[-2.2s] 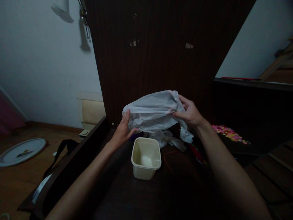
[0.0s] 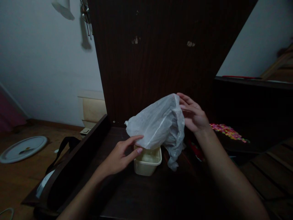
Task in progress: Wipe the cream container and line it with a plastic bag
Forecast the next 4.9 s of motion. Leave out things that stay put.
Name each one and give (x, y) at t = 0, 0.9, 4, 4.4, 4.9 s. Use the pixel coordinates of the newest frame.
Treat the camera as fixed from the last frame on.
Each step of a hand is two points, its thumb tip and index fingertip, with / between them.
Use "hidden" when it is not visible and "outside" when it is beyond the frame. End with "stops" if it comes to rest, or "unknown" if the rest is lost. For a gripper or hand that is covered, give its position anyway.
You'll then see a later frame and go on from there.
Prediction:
translucent white plastic bag: (158, 123) (158, 150) (151, 162) (151, 159) (149, 157)
left hand: (140, 149)/(144, 138) (131, 133)/(125, 125) (136, 165)/(143, 155) (127, 173)/(133, 176) (109, 163)/(112, 167)
right hand: (178, 106)/(175, 96) (147, 136)/(139, 131) (148, 159)/(145, 159) (157, 139)/(160, 139) (168, 129)/(174, 136)

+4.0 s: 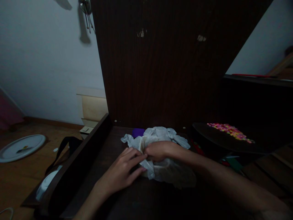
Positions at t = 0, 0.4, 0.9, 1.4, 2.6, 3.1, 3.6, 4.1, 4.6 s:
translucent white plastic bag: (158, 165) (157, 162) (157, 160) (157, 169) (154, 169) (155, 173) (155, 174) (154, 169) (152, 159)
left hand: (143, 169)/(150, 158) (133, 177)/(140, 180) (114, 167)/(117, 171) (119, 166)/(127, 164) (139, 176)/(144, 177) (147, 178)/(137, 163) (148, 172)/(146, 148) (151, 170)/(144, 156) (149, 171)/(144, 153)
right hand: (153, 160)/(150, 160) (163, 141)/(165, 140) (176, 131)/(181, 137) (162, 140)/(161, 137) unknown

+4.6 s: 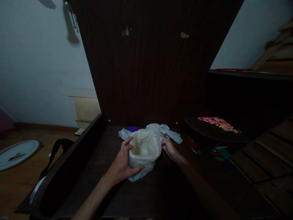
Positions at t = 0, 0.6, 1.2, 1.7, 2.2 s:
left hand: (141, 165)/(135, 148) (137, 171)/(126, 137) (136, 172)/(134, 140) (135, 174)/(131, 135) (134, 179)/(134, 138)
right hand: (158, 140)/(152, 140) (151, 136)/(150, 129) unknown

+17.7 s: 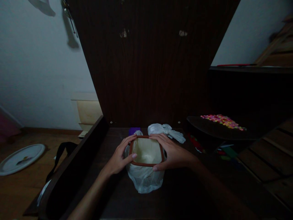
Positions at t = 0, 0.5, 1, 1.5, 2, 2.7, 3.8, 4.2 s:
cream plastic container: (146, 159) (146, 157) (146, 157) (146, 156) (146, 156) (147, 155) stops
left hand: (136, 154)/(137, 138) (137, 160)/(137, 138) (137, 162)/(137, 138) (137, 163)/(136, 139) (137, 164)/(136, 141) (137, 155)/(134, 143) (137, 161)/(135, 150) (141, 170)/(137, 150)
right hand: (153, 173)/(147, 138) (153, 171)/(148, 138) (153, 172)/(149, 137) (155, 173)/(151, 137) (155, 174)/(151, 137) (159, 152)/(156, 137) (162, 147)/(164, 135) (148, 176)/(154, 155)

